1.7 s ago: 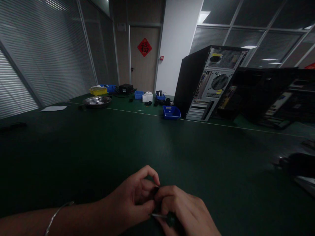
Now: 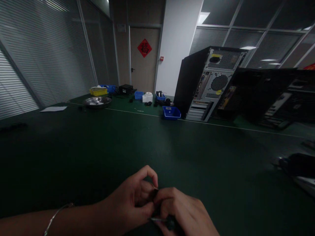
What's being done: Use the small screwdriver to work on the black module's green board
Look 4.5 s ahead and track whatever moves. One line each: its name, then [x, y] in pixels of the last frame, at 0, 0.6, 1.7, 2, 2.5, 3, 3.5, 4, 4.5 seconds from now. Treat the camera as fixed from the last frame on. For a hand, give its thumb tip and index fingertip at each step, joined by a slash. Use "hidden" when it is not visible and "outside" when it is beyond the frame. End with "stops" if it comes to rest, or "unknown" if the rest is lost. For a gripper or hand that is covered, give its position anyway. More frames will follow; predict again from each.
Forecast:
small green-handled screwdriver: [170, 223] [172, 214] [167, 186] [168, 187] [168, 187] [170, 185] [169, 185] [171, 188] [170, 191]
black module with green circuit board: [156, 200] [156, 194] [150, 180] [152, 182] [154, 183] [150, 176] [157, 179] [152, 175] [150, 180]
left hand: [166, 209]/[157, 192] [163, 195]/[159, 183] [158, 186]/[161, 181] [160, 189]/[162, 179] [160, 186]/[162, 179] [157, 176]/[160, 168] [160, 187]/[161, 170] [157, 181]/[158, 172] [155, 187]/[160, 180]
right hand: [158, 217]/[161, 222] [162, 212]/[164, 214] [171, 192]/[159, 181] [171, 191]/[160, 181] [171, 193]/[159, 183] [170, 190]/[160, 180] [168, 191]/[156, 179] [169, 192]/[159, 187] [168, 194]/[157, 192]

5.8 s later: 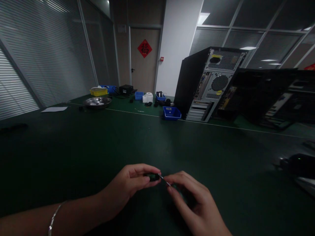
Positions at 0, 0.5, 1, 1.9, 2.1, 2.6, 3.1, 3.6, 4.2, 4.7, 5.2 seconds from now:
small green-handled screwdriver: [174, 188] [174, 194] [173, 196] [178, 186] [177, 187] [177, 188] [174, 189] [175, 192] [178, 193] [172, 198] [174, 200]
black module with green circuit board: [153, 177] [158, 192] [157, 195] [159, 187] [159, 187] [160, 188] [159, 192] [158, 194] [159, 191] [159, 195] [160, 196]
left hand: [157, 179]/[162, 172] [164, 201]/[172, 190] [161, 205]/[172, 197] [162, 194]/[170, 181] [163, 199]/[170, 177] [163, 200]/[167, 184] [164, 212]/[164, 189] [164, 220]/[160, 188] [168, 216]/[163, 184] [170, 220]/[164, 188] [169, 222]/[163, 186]
right hand: [171, 190]/[163, 186] [168, 196]/[165, 198] [170, 202]/[163, 202] [167, 187]/[167, 187] [166, 188]/[167, 188] [166, 188]/[166, 191] [165, 192]/[164, 193] [166, 199]/[163, 193] [171, 203]/[168, 192] [170, 210]/[161, 198] [169, 212]/[163, 200]

